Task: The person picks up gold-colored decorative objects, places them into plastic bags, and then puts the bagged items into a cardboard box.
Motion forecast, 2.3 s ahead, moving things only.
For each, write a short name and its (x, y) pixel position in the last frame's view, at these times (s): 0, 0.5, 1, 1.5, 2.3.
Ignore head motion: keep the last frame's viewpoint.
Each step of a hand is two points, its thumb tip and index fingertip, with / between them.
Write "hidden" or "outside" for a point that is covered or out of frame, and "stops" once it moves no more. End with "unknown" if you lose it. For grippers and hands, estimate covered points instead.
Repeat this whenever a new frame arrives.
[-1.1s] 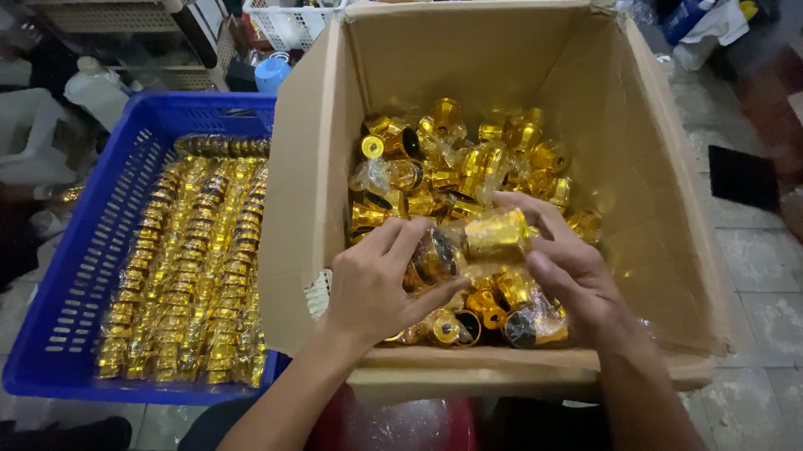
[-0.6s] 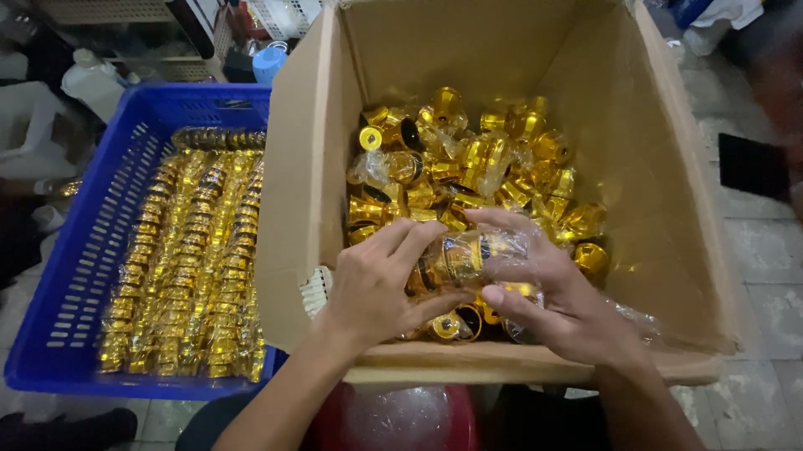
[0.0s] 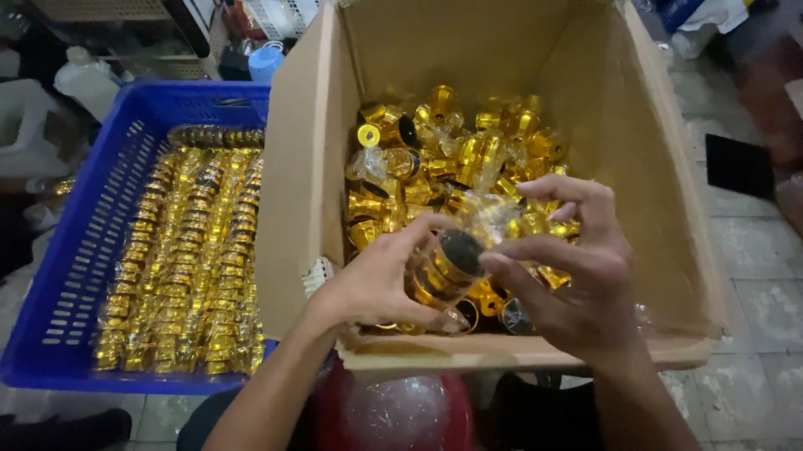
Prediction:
stack of plastic-wrapped gold cups: (444, 269) (408, 210) (372, 195) (385, 204) (430, 242)
gold cup in clear plastic: (457, 256) (412, 187) (370, 168) (387, 186) (442, 239)
shiny gold cup: hidden hidden hidden (446, 217) (544, 204)
left hand: (452, 321)/(462, 233) (418, 258)/(395, 176) (412, 225)/(354, 157) (417, 229)/(371, 170) (445, 267)/(435, 212)
right hand: (485, 261)/(499, 256) (522, 153)/(497, 164) (435, 267)/(443, 251) (433, 240)/(430, 200) (544, 231)/(566, 215)

